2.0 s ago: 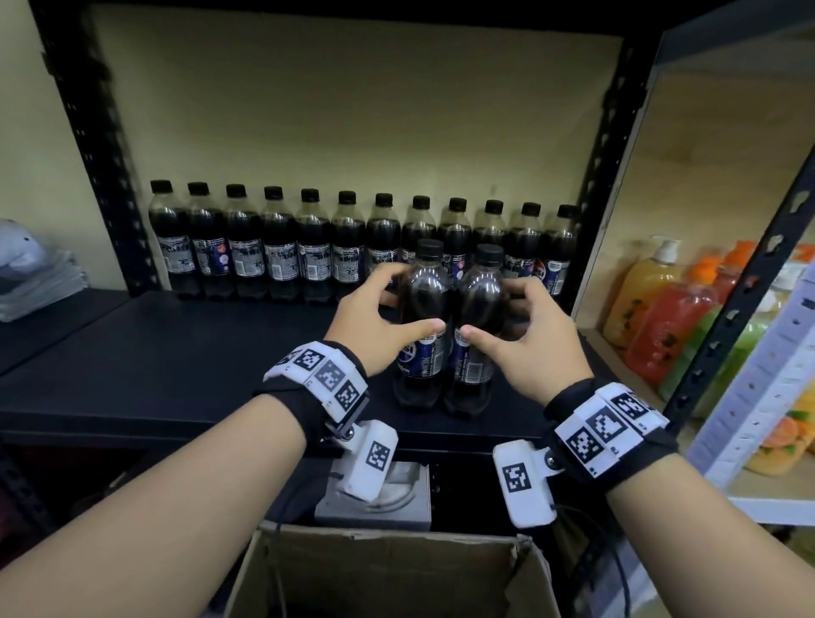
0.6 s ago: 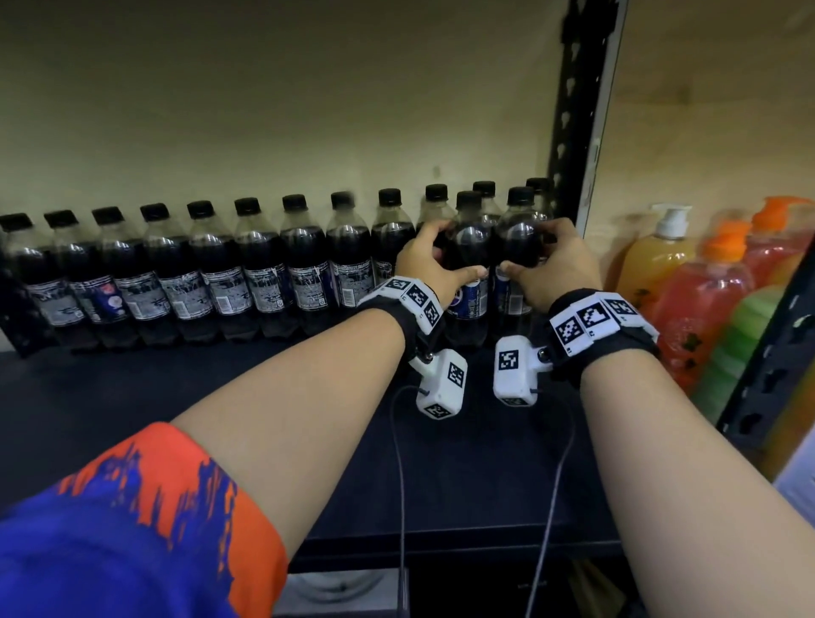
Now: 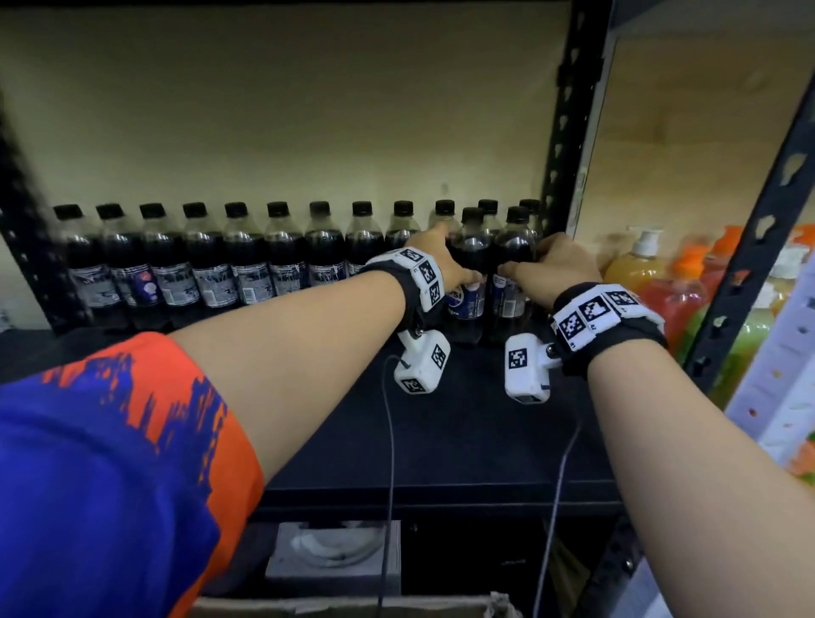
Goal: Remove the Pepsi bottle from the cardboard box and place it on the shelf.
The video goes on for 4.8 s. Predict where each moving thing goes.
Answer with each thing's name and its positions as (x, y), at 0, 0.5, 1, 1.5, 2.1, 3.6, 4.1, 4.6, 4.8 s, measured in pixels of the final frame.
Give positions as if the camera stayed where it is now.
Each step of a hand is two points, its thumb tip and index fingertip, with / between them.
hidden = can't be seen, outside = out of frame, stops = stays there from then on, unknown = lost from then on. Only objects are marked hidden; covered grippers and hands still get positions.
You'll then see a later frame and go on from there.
Pepsi bottle: (469, 276) (442, 264) stops
left hand: (483, 275)/(456, 230) (383, 336)/(355, 293) outside/(282, 537) outside outside outside outside outside/(294, 611) (266, 593)/(271, 545)
right hand: (501, 264)/(533, 256) (426, 356)/(470, 298) outside/(393, 550) outside outside outside outside outside/(337, 611) (321, 554)/(336, 519)

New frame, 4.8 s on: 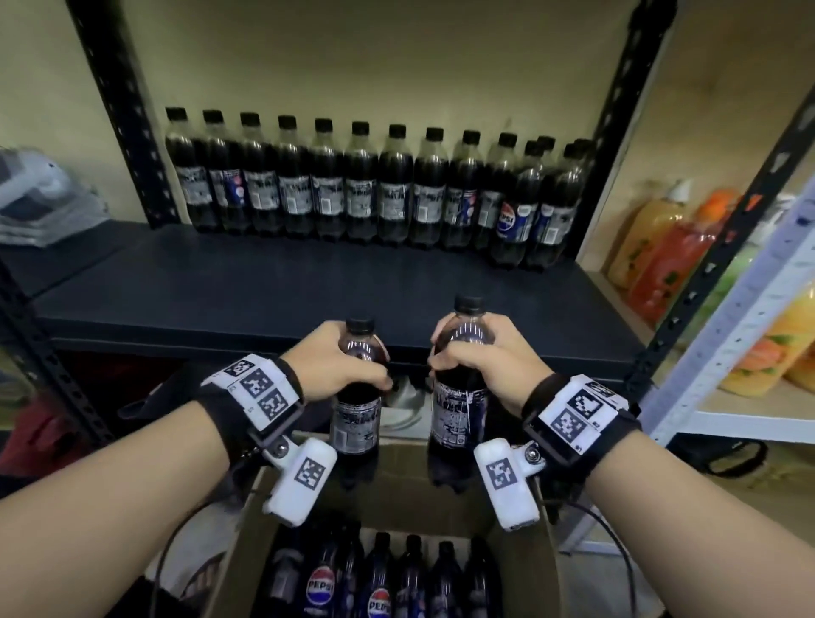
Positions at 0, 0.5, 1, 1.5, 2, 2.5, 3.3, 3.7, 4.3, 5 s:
Pepsi bottle: (358, 404) (380, 249) (409, 237) (409, 240) (415, 239) (443, 218) (446, 200) stops
Pepsi bottle: (458, 395) (480, 257) (466, 244) (462, 247) (463, 246) (484, 222) (482, 204) stops
left hand: (393, 385)/(382, 369) (411, 234)/(397, 219) (440, 232)/(423, 197) (433, 233)/(410, 193) (429, 247)/(407, 191) (456, 225)/(436, 184) (459, 204)/(437, 168) (460, 203)/(437, 163) (434, 212)/(405, 187) (359, 464)/(328, 447)
right hand: (433, 363)/(438, 347) (463, 233)/(465, 211) (443, 191)/(455, 204) (455, 221)/(474, 196) (453, 250)/(489, 186) (473, 222)/(505, 175) (478, 206)/(504, 160) (486, 210)/(509, 166) (473, 206)/(494, 188) (393, 473)/(418, 465)

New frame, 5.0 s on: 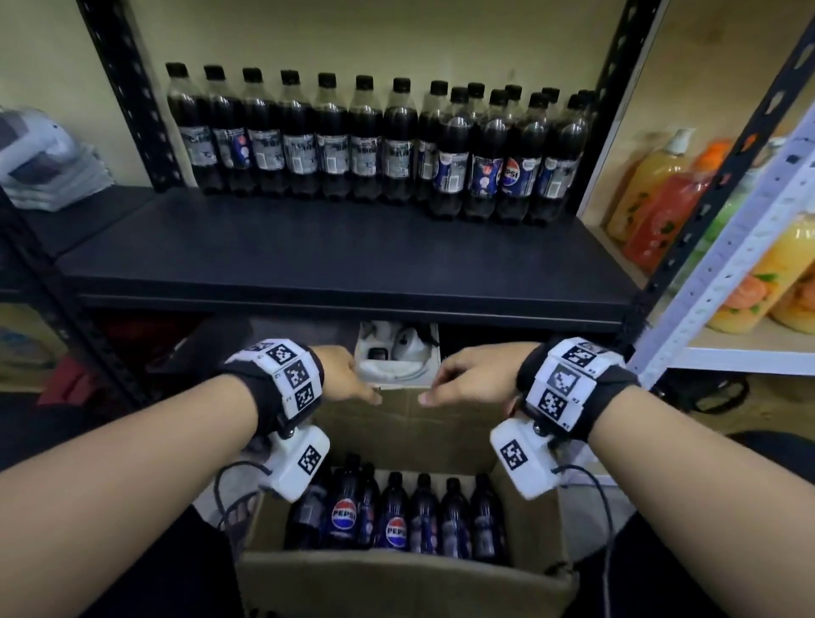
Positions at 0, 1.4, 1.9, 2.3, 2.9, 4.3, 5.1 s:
Pepsi bottle: (344, 511) (351, 528) (357, 520) (354, 509) (365, 438) (378, 175) (382, 178)
Pepsi bottle: (424, 522) (417, 529) (416, 524) (417, 514) (431, 437) (438, 178) (429, 182)
left hand: (381, 397)/(350, 385) (367, 496)/(339, 489) (387, 498)/(357, 492) (380, 489)/(363, 489) (398, 420)/(381, 411) (410, 134)/(385, 138) (399, 182)/(374, 126)
right hand: (415, 397)/(436, 394) (408, 507)/(434, 490) (389, 506)/(403, 497) (393, 497)/(401, 492) (402, 422)/(406, 410) (412, 159)/(426, 143) (414, 183)/(444, 130)

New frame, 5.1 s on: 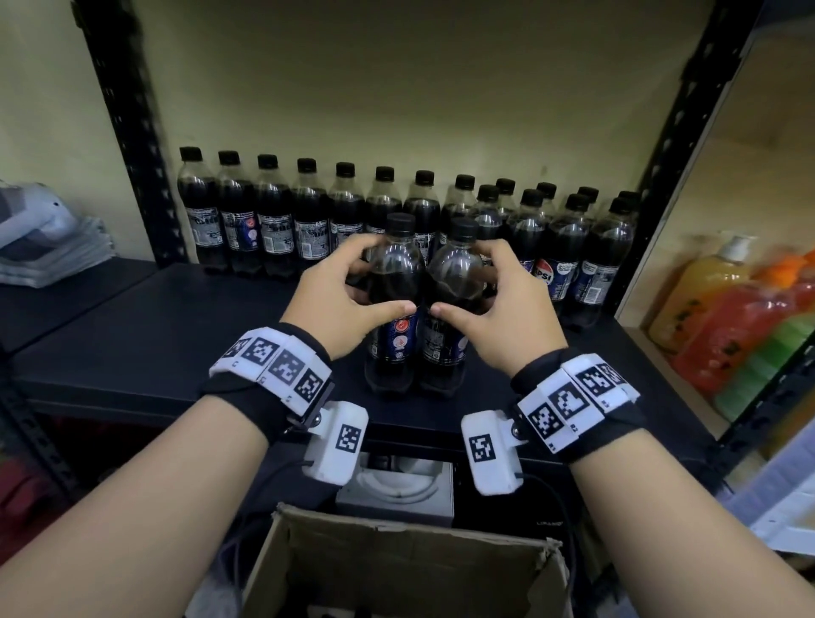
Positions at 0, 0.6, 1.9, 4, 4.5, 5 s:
Pepsi bottle: (393, 306) (392, 267) (399, 244) stops
Pepsi bottle: (451, 308) (440, 268) (440, 248) stops
left hand: (414, 306)/(389, 238) (410, 262)/(389, 214) (404, 241)/(381, 204) outside unknown
right hand: (432, 305)/(471, 245) (425, 267)/(455, 221) (441, 247)/(457, 206) outside outside outside

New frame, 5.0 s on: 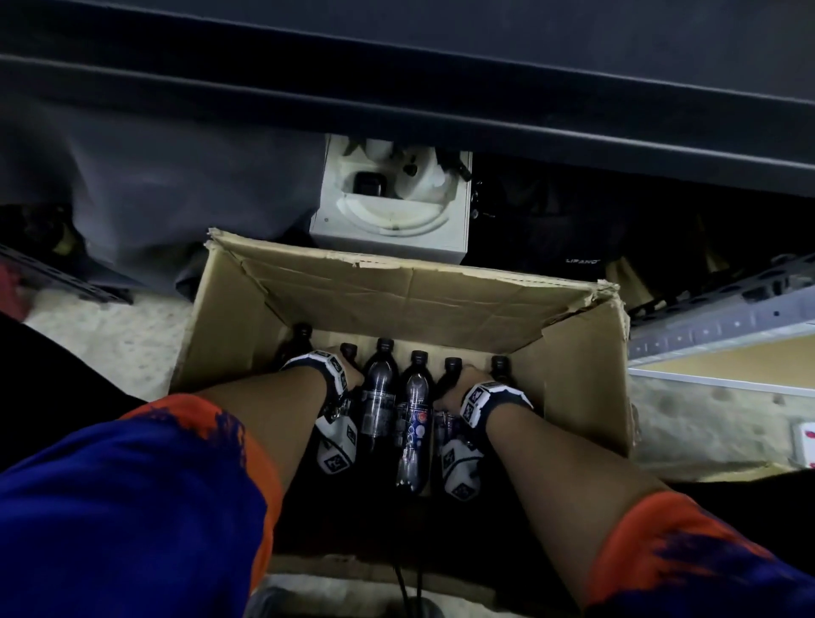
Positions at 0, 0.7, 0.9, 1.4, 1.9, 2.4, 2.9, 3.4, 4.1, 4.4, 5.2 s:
Pepsi bottle: (341, 405) (347, 407) (344, 404) (367, 386) (314, 270) hidden hidden outside outside outside outside
Pepsi bottle: (447, 423) (446, 421) (449, 415) (462, 386) (522, 287) hidden outside outside outside outside outside
left hand: (357, 380)/(341, 373) (383, 402)/(343, 357) (379, 400)/(354, 373) (407, 393)/(380, 339) (351, 313)/(333, 185) unknown
right hand: (432, 405)/(455, 396) (416, 406)/(433, 390) (420, 396)/(434, 390) (423, 372)/(437, 353) (431, 215)/(477, 184) unknown

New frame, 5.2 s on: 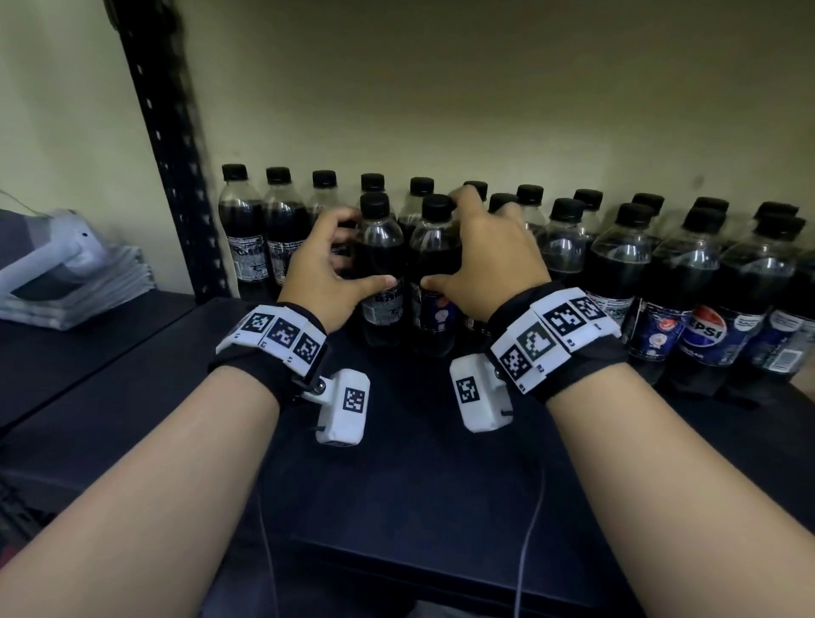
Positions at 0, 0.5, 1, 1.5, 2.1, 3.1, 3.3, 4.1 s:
left hand: (393, 281)/(365, 220) (402, 269)/(368, 203) (428, 270)/(380, 241) (490, 490)/(440, 393) outside outside outside outside
right hand: (428, 281)/(456, 209) (444, 265)/(464, 178) (487, 296)/(492, 240) (586, 506)/(603, 411) outside outside outside outside

